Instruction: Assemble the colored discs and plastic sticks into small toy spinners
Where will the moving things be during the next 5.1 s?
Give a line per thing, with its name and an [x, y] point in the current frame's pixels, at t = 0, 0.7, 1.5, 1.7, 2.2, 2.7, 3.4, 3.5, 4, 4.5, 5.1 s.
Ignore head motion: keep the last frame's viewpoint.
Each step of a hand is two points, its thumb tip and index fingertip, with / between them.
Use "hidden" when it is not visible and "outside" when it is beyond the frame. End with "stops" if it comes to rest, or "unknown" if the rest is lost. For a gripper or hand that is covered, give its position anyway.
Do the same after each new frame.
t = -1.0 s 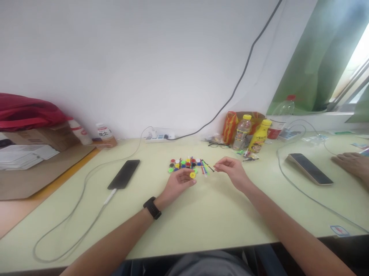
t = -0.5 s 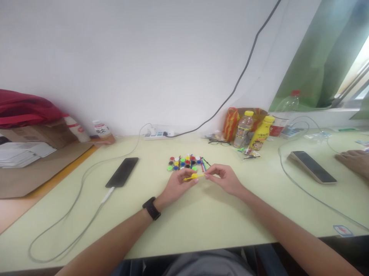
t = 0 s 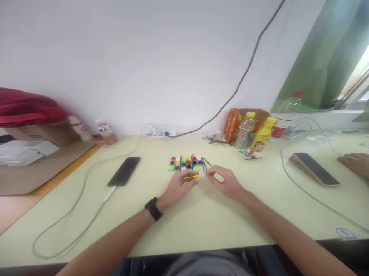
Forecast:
right hand: [209, 176]/[207, 179] [206, 181]/[206, 183] [212, 172]/[208, 157] [212, 172]/[211, 180] [207, 178]/[209, 177] [204, 181]/[206, 178] [214, 171]/[222, 190] [209, 173]/[213, 181] [202, 181]/[201, 175] [210, 178]/[215, 183] [202, 182]/[204, 185]

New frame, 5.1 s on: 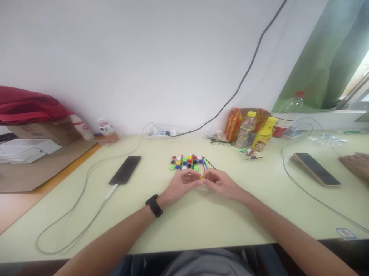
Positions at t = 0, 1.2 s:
yellow disc-and-stick spinner: [202, 178] [235, 167]
left hand: [203, 184]/[201, 178] [195, 180]/[199, 168]
right hand: [203, 181]/[205, 184] [235, 168]/[236, 169]

